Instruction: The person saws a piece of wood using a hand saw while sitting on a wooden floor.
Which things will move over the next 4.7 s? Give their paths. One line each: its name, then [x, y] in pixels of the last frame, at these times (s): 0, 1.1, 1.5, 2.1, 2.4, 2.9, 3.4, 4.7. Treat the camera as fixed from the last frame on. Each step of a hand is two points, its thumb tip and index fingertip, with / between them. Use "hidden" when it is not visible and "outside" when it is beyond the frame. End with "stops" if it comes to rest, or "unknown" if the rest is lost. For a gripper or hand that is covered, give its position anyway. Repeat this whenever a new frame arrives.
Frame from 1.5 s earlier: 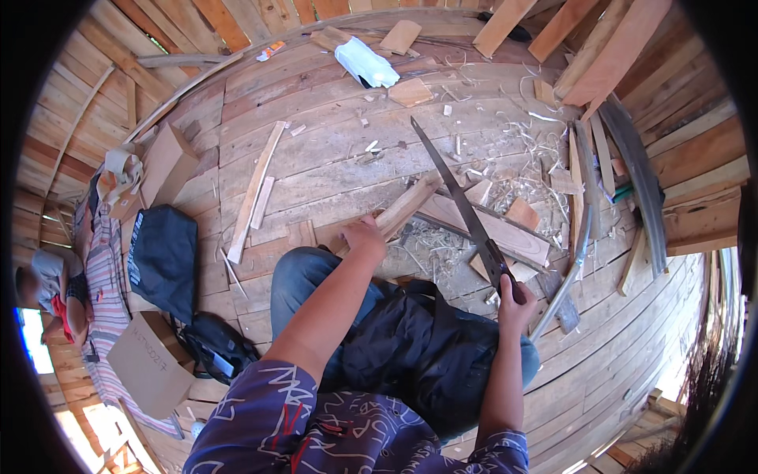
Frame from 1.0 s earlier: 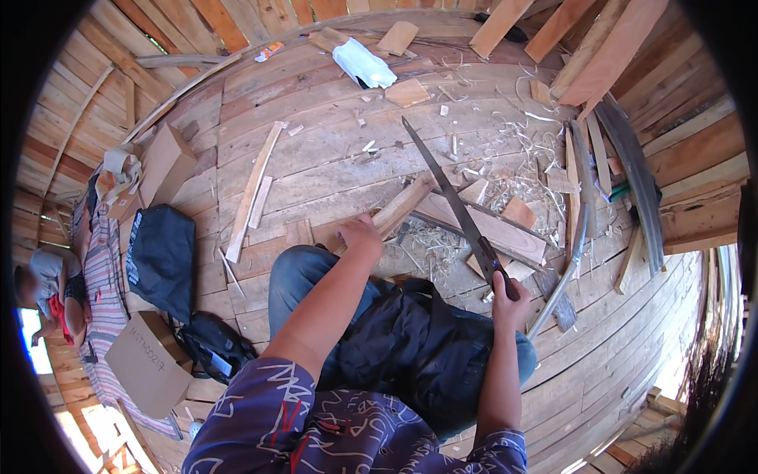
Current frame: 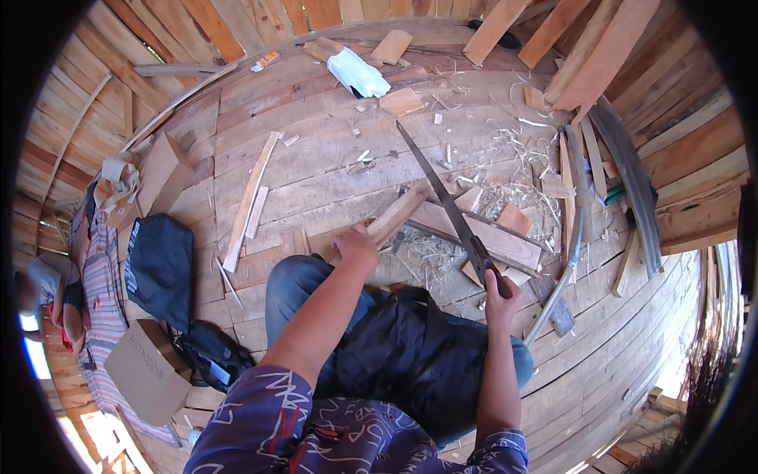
hand saw with dark blade: [451, 207] [452, 214] [460, 225] [458, 225] [455, 216] [463, 223] [467, 227] [472, 230]
right hand: [489, 271]/[491, 290] [496, 280]/[496, 296] [505, 291]/[504, 307] [506, 290]/[507, 309] [504, 278]/[506, 294] [514, 288]/[514, 307] [520, 301]/[520, 319] [520, 301]/[521, 321]

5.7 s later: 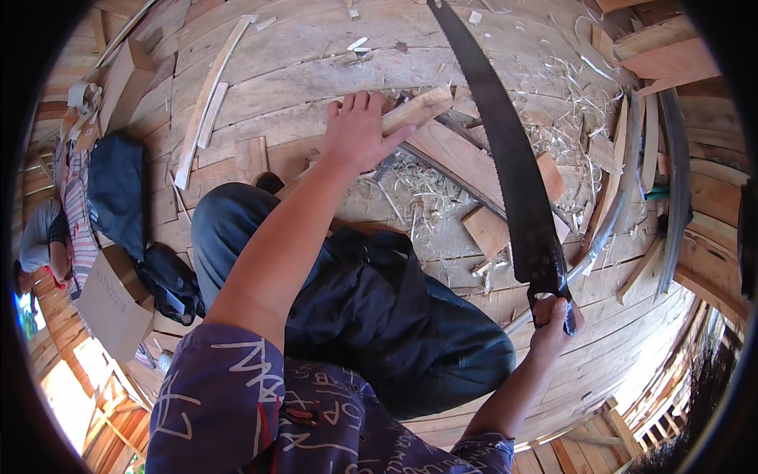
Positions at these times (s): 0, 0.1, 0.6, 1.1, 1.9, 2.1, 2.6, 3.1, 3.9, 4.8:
hand saw with dark blade: [513, 154] [510, 142] [481, 144] [483, 148] [492, 180] [479, 145] [496, 187] [482, 155] [477, 122] [478, 121]
left hand: [408, 127]/[378, 105] [411, 130]/[379, 104] [413, 133]/[381, 103] [413, 136]/[386, 105] [412, 137]/[384, 106] [416, 138]/[387, 104] [412, 137]/[385, 105] [414, 137]/[383, 108] [416, 140]/[388, 108] [419, 143]/[391, 108]
right hand: [564, 300]/[545, 309] [556, 281]/[541, 294] [529, 244]/[525, 262] [531, 252]/[527, 271] [527, 301]/[525, 317] [516, 245]/[522, 270] [526, 306]/[526, 324] [519, 261]/[521, 280] [517, 202]/[516, 222] [523, 195]/[523, 213]

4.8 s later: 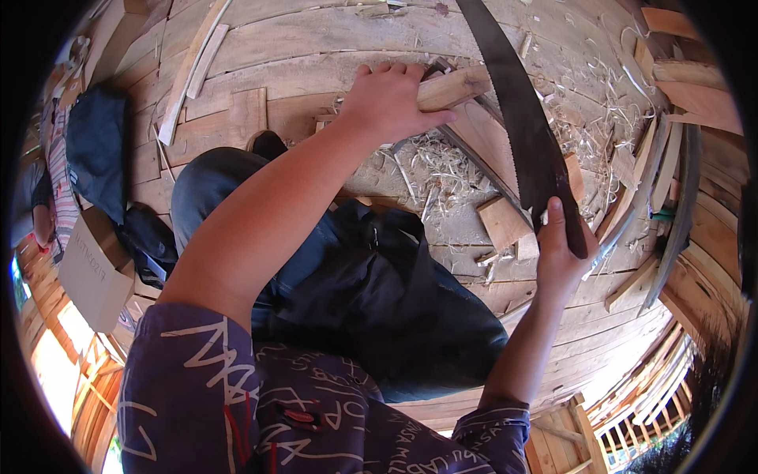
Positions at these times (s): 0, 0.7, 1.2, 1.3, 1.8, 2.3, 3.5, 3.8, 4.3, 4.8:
hand saw with dark blade: [521, 109] [537, 203] [526, 195] [536, 186] [521, 122] [541, 205] [541, 218] [523, 129] [536, 169] [548, 209]
right hand: [555, 201]/[548, 217] [548, 361]/[540, 365] [540, 338]/[536, 344] [553, 327]/[545, 334] [545, 221]/[540, 230] [546, 354]/[541, 358] [543, 375]/[534, 378] [545, 236]/[538, 246] [551, 296]/[543, 305] [559, 368]/[548, 373]

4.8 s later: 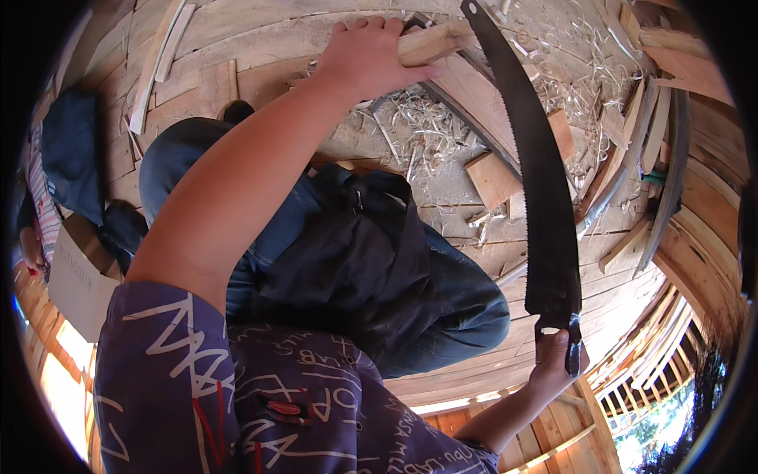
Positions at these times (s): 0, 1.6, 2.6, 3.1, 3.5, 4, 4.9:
hand saw with dark blade: [541, 166] [527, 142] [526, 195] [523, 158] [502, 40] [536, 183] [511, 66]
left hand: [431, 73]/[397, 24] [429, 73]/[397, 25] [444, 74]/[403, 27] [429, 71]/[394, 23] [437, 80]/[402, 31] [449, 75]/[405, 30] [439, 77]/[402, 29]
right hand: [565, 331]/[553, 338] [553, 290]/[544, 300] [530, 368]/[523, 367] [548, 310]/[543, 321] [544, 106]/[536, 132] [546, 346]/[537, 347] [546, 157]/[539, 176]

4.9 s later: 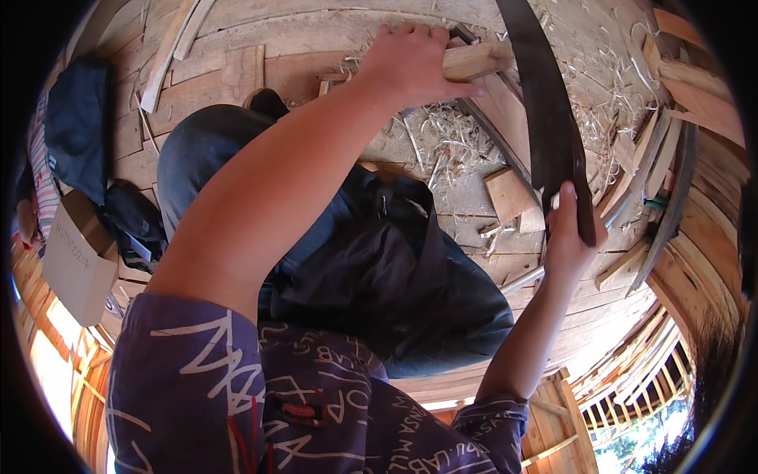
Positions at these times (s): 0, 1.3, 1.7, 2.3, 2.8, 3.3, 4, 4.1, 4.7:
hand saw with dark blade: [545, 92] [540, 91] [547, 214] [534, 46] [546, 145] [547, 171] [546, 153] [546, 184] [542, 126]
right hand: [567, 184]/[558, 200] [557, 167]/[549, 179] [541, 363]/[531, 368] [564, 112]/[558, 128] [553, 266]/[543, 273] [549, 297]/[537, 307] [549, 280]/[538, 289] [540, 334]/[528, 338] [558, 230]/[546, 242]

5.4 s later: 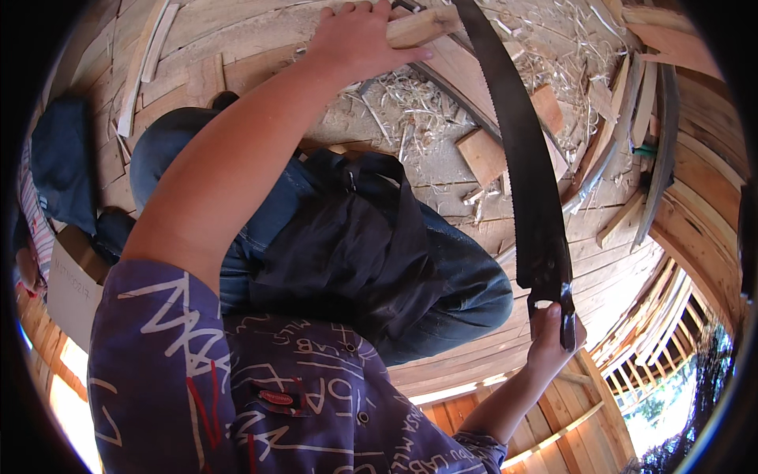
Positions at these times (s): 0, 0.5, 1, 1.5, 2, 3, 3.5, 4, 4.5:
hand saw with dark blade: [526, 152] [510, 107] [497, 59] [520, 154] [491, 31] [504, 81] [509, 94] [517, 125] [485, 26]
thick pale wooden stick: [402, 32] [399, 36] [407, 37] [409, 41] [413, 44] [413, 45] stops
left hand: [429, 53]/[385, 12] [418, 59]/[385, 10] [426, 63]/[384, 15] [433, 64]/[386, 16] [429, 70]/[384, 16] [428, 68]/[384, 17] [425, 63]/[383, 15] [434, 61]/[389, 12] [424, 62]/[383, 16]
right hand: [556, 303]/[543, 308] [543, 223]/[534, 235] [527, 154]/[521, 166] [538, 325]/[528, 324] [538, 107]/[527, 136] [541, 199]/[530, 216] [551, 215]/[536, 237] [550, 272]/[536, 283] [521, 102]/[512, 128]

